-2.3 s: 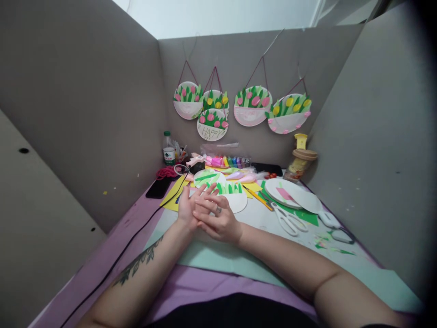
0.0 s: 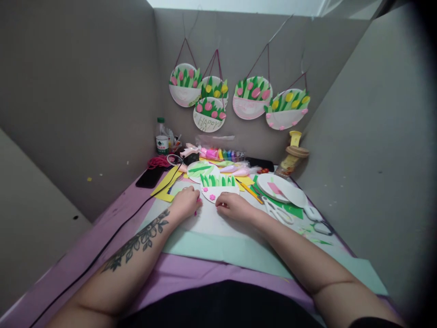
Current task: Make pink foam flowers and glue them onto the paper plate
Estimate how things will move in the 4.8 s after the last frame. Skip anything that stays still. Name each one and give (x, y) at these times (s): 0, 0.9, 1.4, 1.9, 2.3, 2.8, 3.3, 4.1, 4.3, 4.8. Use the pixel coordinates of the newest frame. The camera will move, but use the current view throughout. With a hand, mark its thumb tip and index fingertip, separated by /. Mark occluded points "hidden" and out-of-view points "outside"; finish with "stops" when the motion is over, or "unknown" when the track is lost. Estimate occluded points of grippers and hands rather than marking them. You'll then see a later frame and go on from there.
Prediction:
left hand: (200, 201)/(198, 199) (197, 200)/(196, 201) (198, 200)/(196, 202) (197, 200)/(195, 202) (183, 192)/(186, 190) (184, 194)/(184, 194) (179, 193)/(181, 195) (209, 196)/(202, 194) (209, 195)/(204, 196) (210, 195)/(203, 191)
right hand: (221, 207)/(216, 209) (202, 200)/(201, 202) (205, 200)/(201, 203) (206, 200)/(202, 204) (204, 205)/(200, 206) (214, 199)/(204, 196) (213, 197)/(204, 196) (208, 194)/(204, 192) stops

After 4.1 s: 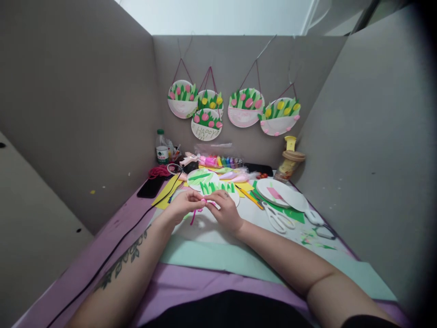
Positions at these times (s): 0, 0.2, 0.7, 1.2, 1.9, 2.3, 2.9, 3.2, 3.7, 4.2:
left hand: (208, 204)/(202, 202) (208, 203)/(204, 204) (209, 203)/(202, 199) (208, 202)/(203, 197) (208, 201)/(203, 200) (208, 202)/(204, 200) (209, 203)/(206, 203) (186, 204)/(186, 204) (209, 200)/(205, 207) (205, 194)/(202, 198)
right hand: (207, 202)/(204, 200) (208, 201)/(205, 201) (208, 202)/(206, 200) (209, 200)/(206, 199) (207, 201)/(206, 201) (208, 200)/(206, 199) (211, 201)/(210, 204) (217, 191)/(216, 195) (211, 198)/(205, 197) (207, 203)/(199, 193)

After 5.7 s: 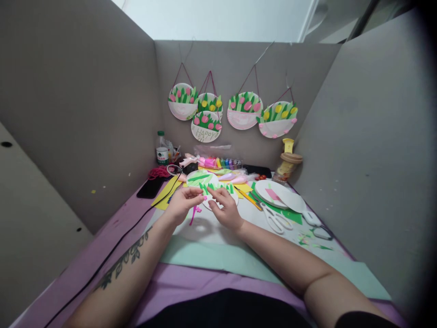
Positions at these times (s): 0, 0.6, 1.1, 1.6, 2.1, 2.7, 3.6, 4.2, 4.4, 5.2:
left hand: (205, 198)/(202, 193) (201, 191)/(201, 196) (204, 197)/(203, 205) (191, 198)/(195, 198) (195, 203)/(197, 206) (204, 202)/(200, 207) (182, 202)/(181, 203) (183, 207)/(182, 208) (182, 200)/(182, 204) (205, 199)/(201, 204)
right hand: (211, 201)/(206, 187) (211, 201)/(207, 187) (208, 201)/(204, 195) (206, 202)/(203, 202) (203, 203)/(201, 204) (204, 201)/(201, 201) (208, 200)/(206, 201) (207, 201)/(205, 202) (207, 200)/(205, 201) (206, 202)/(200, 197)

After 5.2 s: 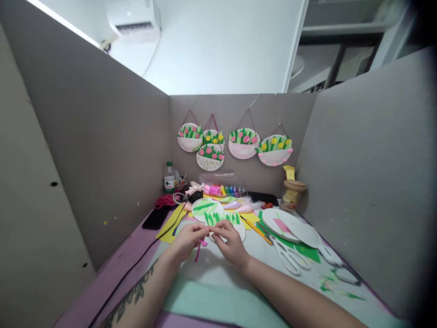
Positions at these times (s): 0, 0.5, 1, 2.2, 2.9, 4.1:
left hand: (213, 231)/(209, 236) (215, 234)/(211, 242) (163, 217)/(162, 207) (152, 226)/(157, 213) (154, 223)/(158, 211) (189, 213)/(211, 212)
right hand: (214, 235)/(207, 229) (212, 235)/(208, 233) (213, 240)/(215, 243) (214, 242)/(213, 244) (214, 242)/(213, 244) (201, 256)/(195, 239)

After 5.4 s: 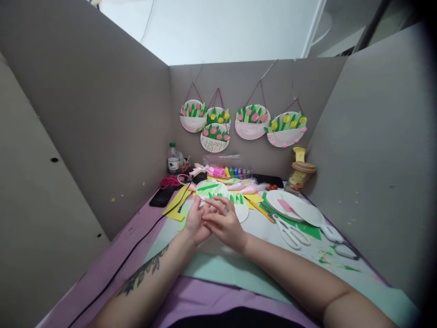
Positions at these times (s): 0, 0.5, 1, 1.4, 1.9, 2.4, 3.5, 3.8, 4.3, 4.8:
left hand: (201, 194)/(222, 196) (157, 205)/(159, 188) (167, 202)/(165, 191) (172, 188)/(171, 183) (188, 191)/(212, 190) (186, 191)/(211, 188) (188, 191)/(211, 189) stops
right hand: (207, 220)/(203, 220) (210, 226)/(212, 227) (209, 228)/(211, 230) (209, 224)/(208, 225) (203, 229)/(198, 214) (201, 233)/(197, 215) (202, 231)/(197, 218) (203, 231)/(198, 217) (202, 232)/(197, 218) (204, 230)/(199, 221)

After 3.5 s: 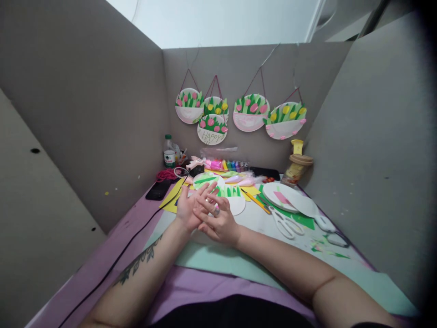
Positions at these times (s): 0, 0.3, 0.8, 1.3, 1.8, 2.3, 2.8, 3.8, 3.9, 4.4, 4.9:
left hand: (184, 184)/(208, 182) (185, 184)/(210, 183) (185, 184)/(207, 181) (186, 184)/(209, 183) (185, 187)/(207, 185) (185, 187)/(207, 186) (187, 187)/(207, 187) (194, 203)/(197, 203) (196, 209)/(199, 208) (201, 213)/(200, 211) (203, 213)/(202, 215)
right hand: (199, 224)/(194, 211) (200, 224)/(195, 210) (199, 225)/(194, 211) (201, 223)/(196, 214) (204, 218)/(198, 213) (202, 219)/(196, 210) (200, 224)/(194, 214) (209, 209)/(207, 209) (209, 209)/(208, 210) (209, 209)/(207, 211) (211, 211)/(208, 214)

